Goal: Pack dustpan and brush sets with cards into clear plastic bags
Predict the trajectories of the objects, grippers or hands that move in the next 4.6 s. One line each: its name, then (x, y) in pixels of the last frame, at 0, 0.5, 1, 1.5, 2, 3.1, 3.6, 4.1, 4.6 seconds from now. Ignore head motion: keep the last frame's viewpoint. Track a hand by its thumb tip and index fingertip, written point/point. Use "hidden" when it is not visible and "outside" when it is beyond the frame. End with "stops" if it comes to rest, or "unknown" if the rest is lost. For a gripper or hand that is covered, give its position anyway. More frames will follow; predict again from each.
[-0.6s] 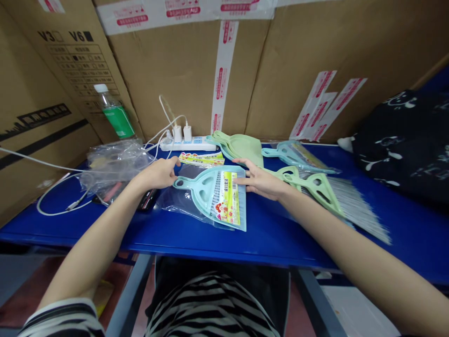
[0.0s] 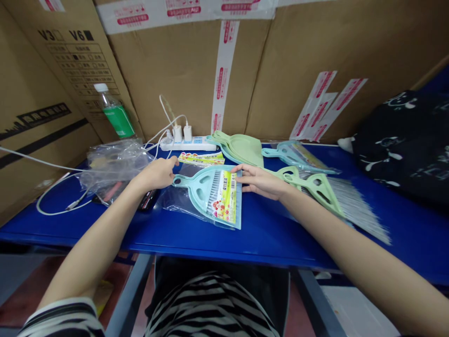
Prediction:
light blue dustpan and brush set with card: (214, 194) (215, 194) (211, 193) (213, 194) (211, 192) (205, 194) stops
clear plastic bag: (199, 194) (201, 194) (200, 195) (203, 196) (203, 195) (211, 202) stops
left hand: (168, 175)/(177, 167) (169, 177)/(178, 168) (166, 174)/(174, 166) (168, 175)/(176, 168) (166, 174)/(174, 168) (158, 174)/(168, 169) (180, 171)/(183, 175) (180, 173)/(185, 178) (180, 174)/(185, 179)
right hand: (232, 179)/(231, 174) (228, 184)/(224, 176) (231, 187)/(224, 175) (226, 191)/(221, 178) (234, 188)/(229, 173) (237, 191)/(234, 180) (241, 192)/(238, 184) (236, 176)/(228, 178) (233, 181)/(218, 184)

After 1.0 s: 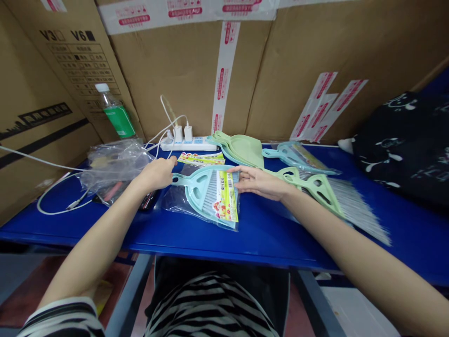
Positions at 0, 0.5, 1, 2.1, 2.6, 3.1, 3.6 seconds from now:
clear plastic bag: (200, 195) (203, 196) (203, 196) (211, 202) stops
left hand: (167, 174)/(174, 167) (168, 175)/(177, 168) (167, 174)/(175, 168) (159, 174)/(169, 169) (181, 171)/(184, 175) (180, 174)/(185, 178) (180, 174)/(186, 179)
right hand: (232, 187)/(225, 175) (227, 191)/(221, 178) (234, 188)/(229, 173) (238, 191)/(234, 181) (241, 193)/(238, 184) (236, 176)/(229, 178) (234, 182)/(219, 184)

